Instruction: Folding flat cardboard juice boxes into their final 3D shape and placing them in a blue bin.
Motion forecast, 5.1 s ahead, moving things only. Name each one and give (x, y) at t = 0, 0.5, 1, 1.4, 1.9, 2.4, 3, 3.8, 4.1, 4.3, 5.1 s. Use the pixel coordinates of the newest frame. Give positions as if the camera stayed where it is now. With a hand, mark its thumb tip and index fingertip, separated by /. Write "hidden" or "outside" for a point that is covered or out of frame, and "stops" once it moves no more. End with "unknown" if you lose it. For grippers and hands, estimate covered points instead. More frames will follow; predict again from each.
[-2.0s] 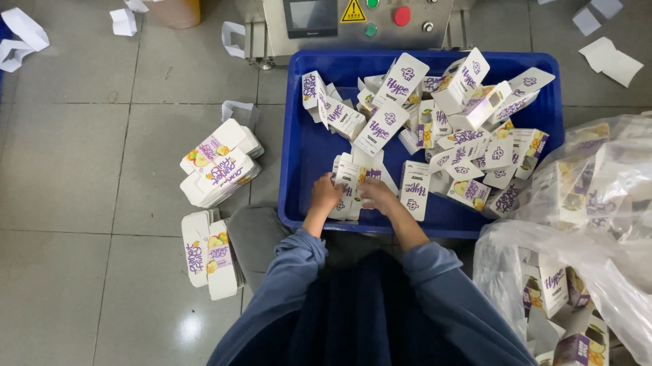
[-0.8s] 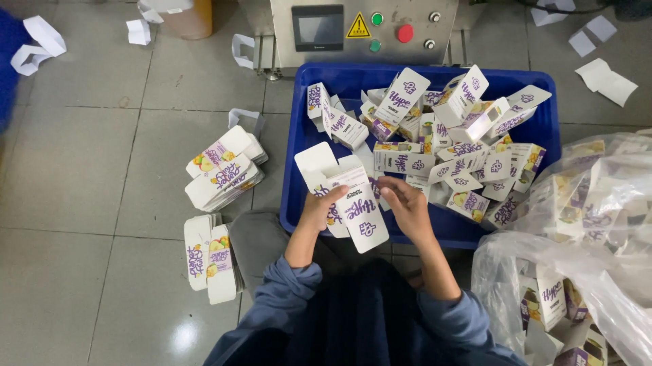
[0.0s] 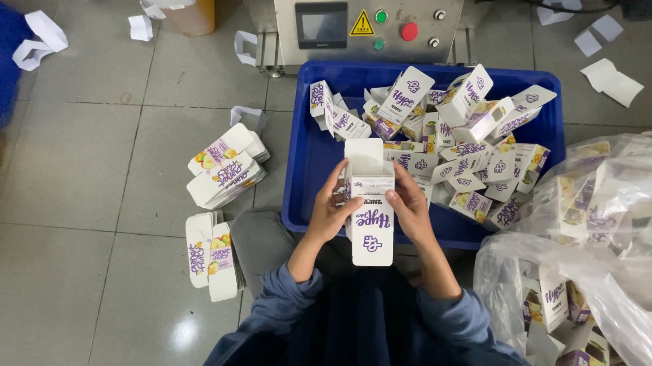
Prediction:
white and purple Hype juice carton: (370, 205) (372, 223) (372, 228) (372, 234) (371, 212) (371, 214) (367, 215) (369, 217) (368, 214) (362, 220) (328, 158)
left hand: (362, 198)/(345, 160) (364, 212)/(364, 195) (367, 217)/(367, 201) (366, 215)/(364, 194) (387, 233)/(351, 170) (379, 235)/(357, 176) (376, 232)/(352, 183) (379, 234)/(355, 187) (379, 227)/(354, 184) (377, 228)/(351, 186) (320, 170)/(321, 148)
right hand: (388, 190)/(389, 163) (386, 203)/(385, 206) (387, 208)/(395, 206) (387, 207)/(398, 207) (385, 205)/(388, 203) (378, 197)/(375, 186) (376, 198)/(369, 182) (360, 210)/(365, 184) (363, 207)/(370, 175) (369, 204)/(373, 189) (357, 191)/(378, 183)

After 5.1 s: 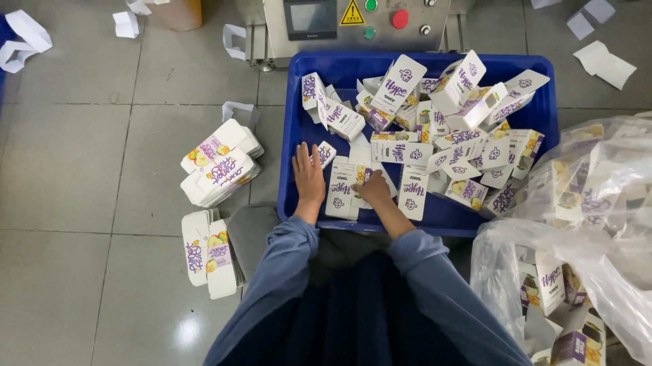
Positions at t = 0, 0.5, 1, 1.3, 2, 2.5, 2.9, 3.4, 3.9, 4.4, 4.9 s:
white and purple Hype juice carton: (322, 157) (314, 167) stops
white and purple Hype juice carton: (349, 186) (355, 181) (348, 191) (348, 191) (367, 207) (381, 234) (378, 248) (371, 244) (370, 232) stops
left hand: (316, 167)/(316, 144) (331, 171)/(332, 159) (336, 200)/(356, 191) (353, 197)/(355, 180) (372, 208)/(341, 157) (381, 239)/(372, 195) (377, 233)/(365, 210) (385, 233)/(350, 177) (382, 243)/(356, 176) (383, 243)/(356, 183) (386, 240)/(354, 184)
right hand: (355, 186)/(376, 176) (368, 187)/(378, 180) (369, 191)/(370, 186) (381, 186)/(383, 195) (380, 190)/(387, 162) (392, 205)/(392, 199) (386, 210)/(398, 221) (386, 196)/(392, 192) (388, 194)/(380, 182) (383, 194)/(370, 183) (361, 213)/(361, 186)

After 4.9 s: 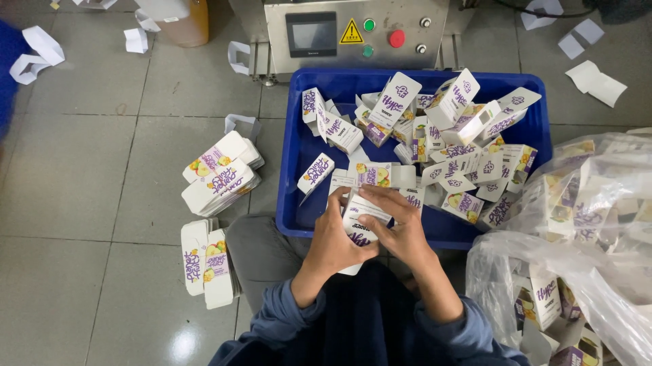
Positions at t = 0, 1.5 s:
white and purple Hype juice carton: (363, 224) (352, 128)
left hand: (382, 244)/(352, 190) (308, 183)/(307, 175)
right hand: (358, 218)/(358, 192) (387, 147)/(375, 154)

